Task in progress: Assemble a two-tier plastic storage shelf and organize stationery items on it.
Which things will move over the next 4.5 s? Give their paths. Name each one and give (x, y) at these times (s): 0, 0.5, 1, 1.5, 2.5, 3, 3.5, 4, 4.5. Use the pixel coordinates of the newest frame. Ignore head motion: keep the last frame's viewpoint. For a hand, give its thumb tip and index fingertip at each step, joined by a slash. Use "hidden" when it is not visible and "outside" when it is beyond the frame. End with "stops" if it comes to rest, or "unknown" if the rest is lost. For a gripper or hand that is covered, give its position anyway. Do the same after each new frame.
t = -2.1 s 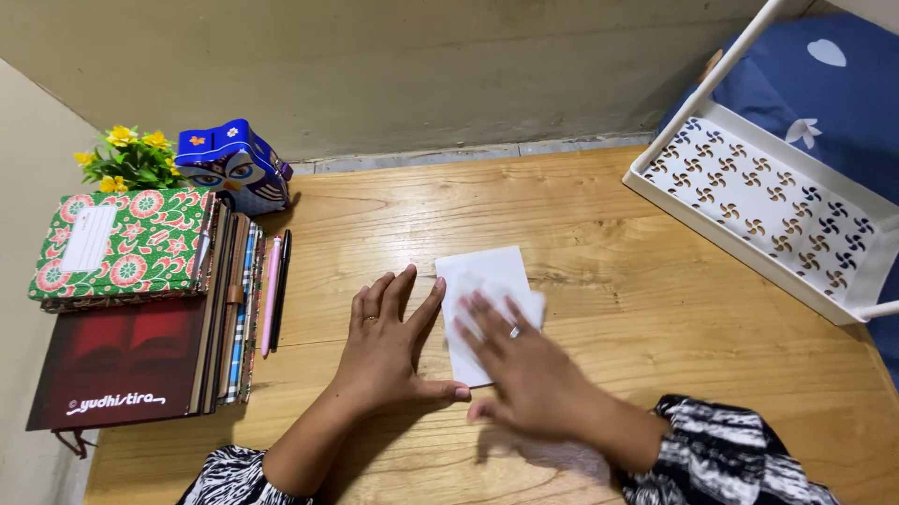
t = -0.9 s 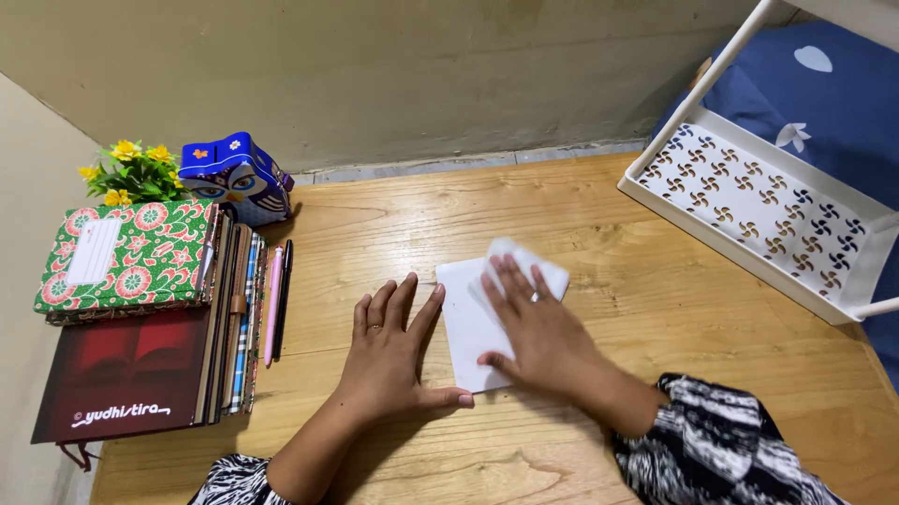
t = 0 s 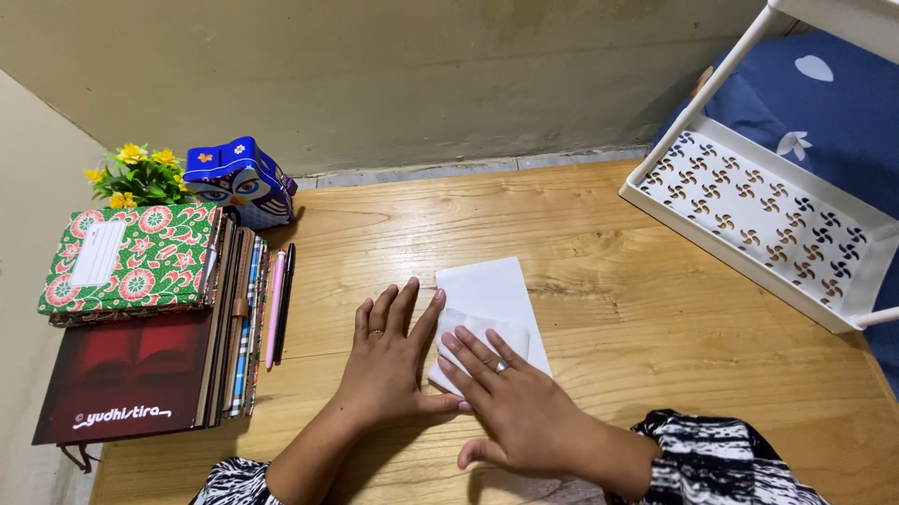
orange and white receipt pad: (492, 323) (486, 326) (485, 327) (486, 328) (491, 326) (490, 331) (488, 328) (485, 329) (463, 321)
folded white cloth: (479, 351) (502, 316) (524, 275) (505, 299) (464, 305) (519, 265) (564, 254) stops
left hand: (468, 409)/(437, 291) (472, 410)/(438, 291) (470, 410)/(438, 291) (471, 414)/(439, 291) (457, 389)/(413, 280) (467, 392)/(419, 280) (521, 390)/(526, 339) (524, 393)/(529, 364) (500, 372)/(508, 337)
right hand: (453, 453)/(443, 351) (459, 400)/(466, 312) (481, 346)/(491, 270) (466, 383)/(459, 306) (437, 377)/(434, 297) (486, 322)/(486, 256) (531, 293)/(531, 244) stops

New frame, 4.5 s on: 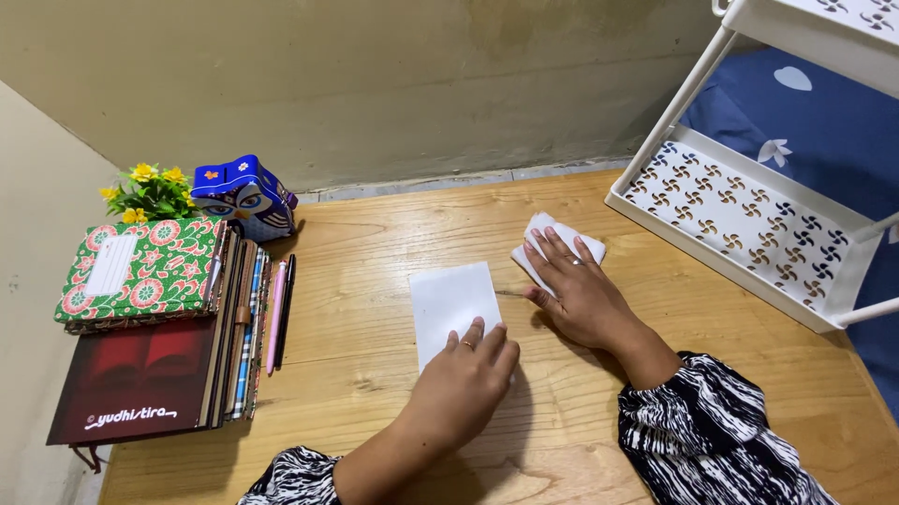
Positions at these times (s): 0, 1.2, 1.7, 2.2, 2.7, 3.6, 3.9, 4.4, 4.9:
orange and white receipt pad: (459, 324) (468, 304) (481, 312) (484, 318) (487, 325) (484, 327) (487, 327) stops
folded white cloth: (558, 254) (490, 307) (496, 314) (498, 321) (531, 265) (477, 328) (506, 275) (478, 275) (473, 283)
left hand: (496, 372)/(503, 339) (422, 344)/(420, 314) (449, 366)/(446, 342) (455, 381)/(442, 347) (456, 391)/(440, 348) (458, 394)/(421, 297) stops
right hand: (526, 291)/(526, 246) (494, 356)/(459, 302) (490, 383)/(463, 315) (486, 383)/(463, 324) (503, 319)/(491, 270) (460, 407)/(444, 331) (475, 336)/(472, 276) (446, 340)/(441, 277) (442, 345)/(433, 284)

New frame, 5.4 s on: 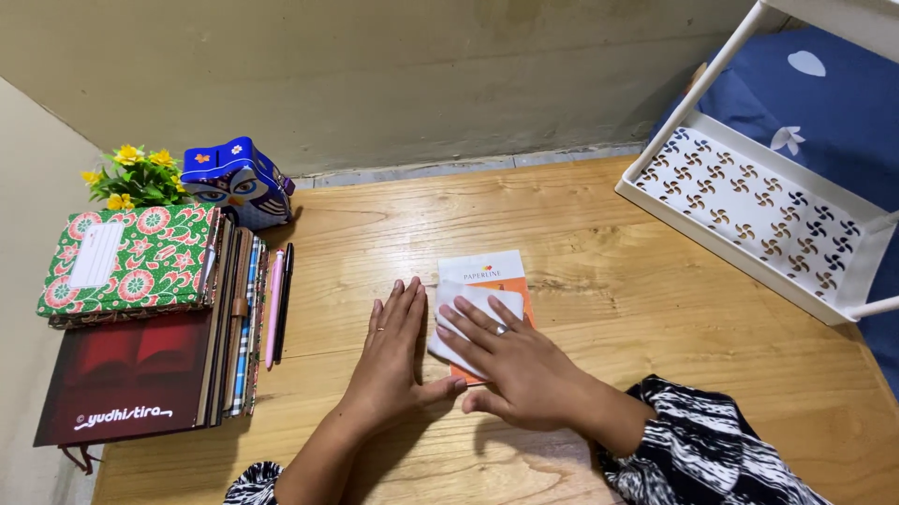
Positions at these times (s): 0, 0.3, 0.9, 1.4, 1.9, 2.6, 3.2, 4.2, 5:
folded white cloth: (476, 324) (519, 263) (514, 329) (530, 369) (488, 362) (523, 352) (529, 355) (504, 341) (474, 330)
left hand: (462, 384)/(418, 286) (463, 385)/(419, 288) (462, 386)/(447, 297) (460, 388)/(446, 296) (463, 414)/(446, 298) (466, 411)/(446, 296) (465, 393)/(447, 298) (467, 395)/(427, 286) (467, 395)/(422, 288)
right hand: (456, 398)/(444, 321) (488, 322)/(477, 269) (493, 416)/(475, 334) (527, 461)/(496, 376) (487, 462)/(459, 374) (521, 441)/(488, 362) (538, 443)/(493, 366) (499, 422)/(469, 343) (464, 424)/(440, 334)

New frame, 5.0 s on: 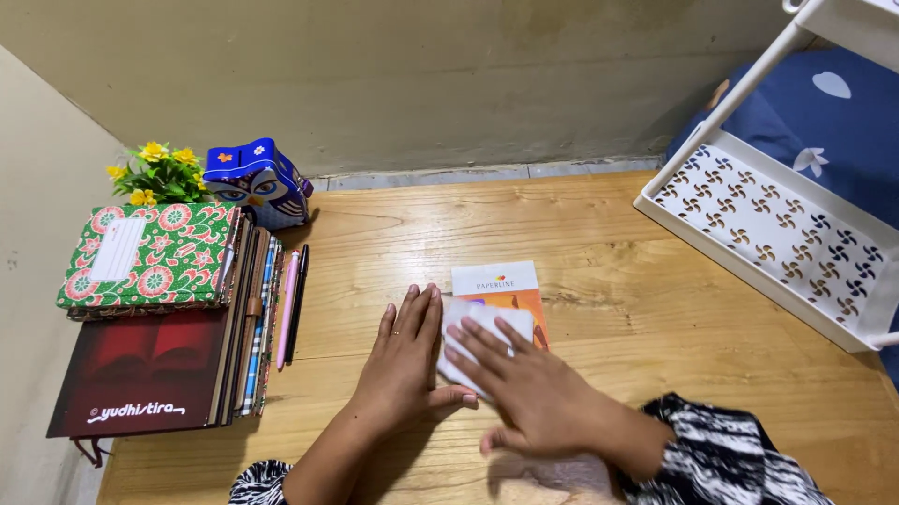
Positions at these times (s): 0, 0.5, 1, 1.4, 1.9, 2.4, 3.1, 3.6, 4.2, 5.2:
folded white cloth: (485, 341) (484, 274) (484, 350) (514, 272) (506, 330) (500, 342) (481, 346) (509, 274) (524, 290) (546, 330)
left hand: (473, 406)/(433, 295) (473, 410)/(432, 290) (468, 404)/(434, 294) (473, 408)/(435, 293) (472, 407)/(437, 293) (470, 404)/(458, 304) (464, 402)/(432, 294) (471, 408)/(438, 293) (470, 408)/(449, 299) (472, 403)/(453, 301)
right hand: (470, 436)/(450, 343) (458, 341)/(444, 275) (471, 446)/(450, 350) (484, 339)/(479, 272) (482, 418)/(466, 334) (469, 441)/(467, 337) (452, 428)/(447, 338) (471, 338)/(474, 271) (492, 359)/(487, 289) (513, 423)/(513, 326)

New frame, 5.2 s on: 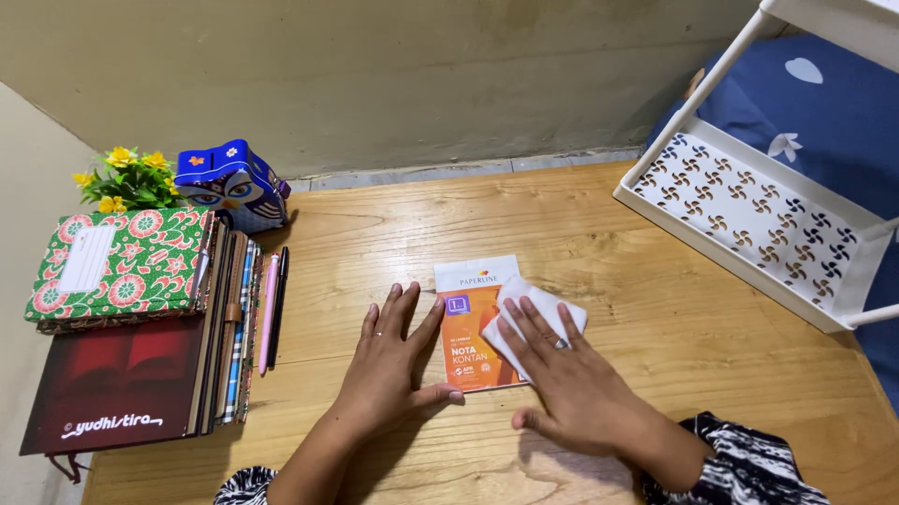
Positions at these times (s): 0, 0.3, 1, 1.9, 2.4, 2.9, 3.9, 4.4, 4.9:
orange and white receipt pad: (482, 323) (482, 321) (486, 326) (484, 323) (486, 322) (557, 284) outside outside outside
folded white cloth: (534, 325) (511, 356) (591, 291) (631, 316) stops
right hand: (505, 420)/(501, 323) (490, 467)/(478, 356) (534, 348)/(553, 278) (509, 341)/(530, 308) (512, 340)/(528, 304) (583, 313)/(586, 281) outside outside outside

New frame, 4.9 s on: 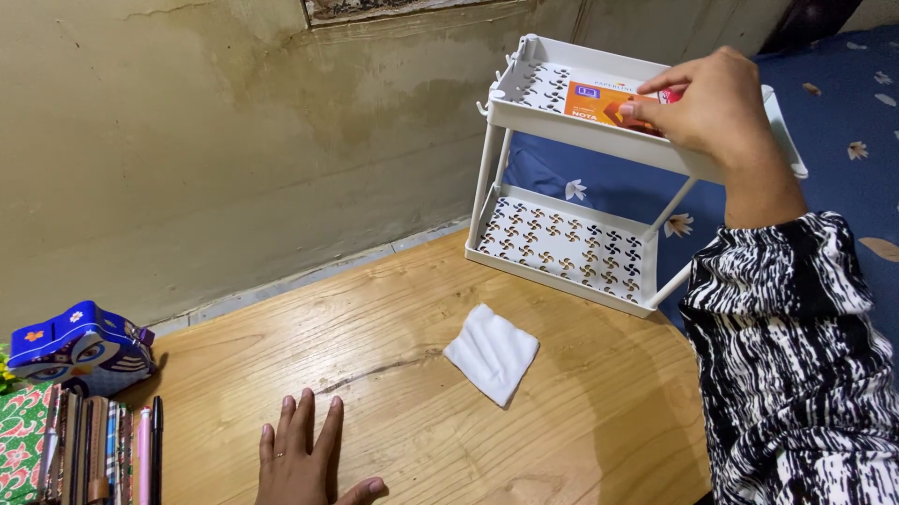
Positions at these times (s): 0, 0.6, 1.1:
right hand: (626, 111)/(649, 93) (646, 106)/(655, 86) (631, 127)/(642, 105)

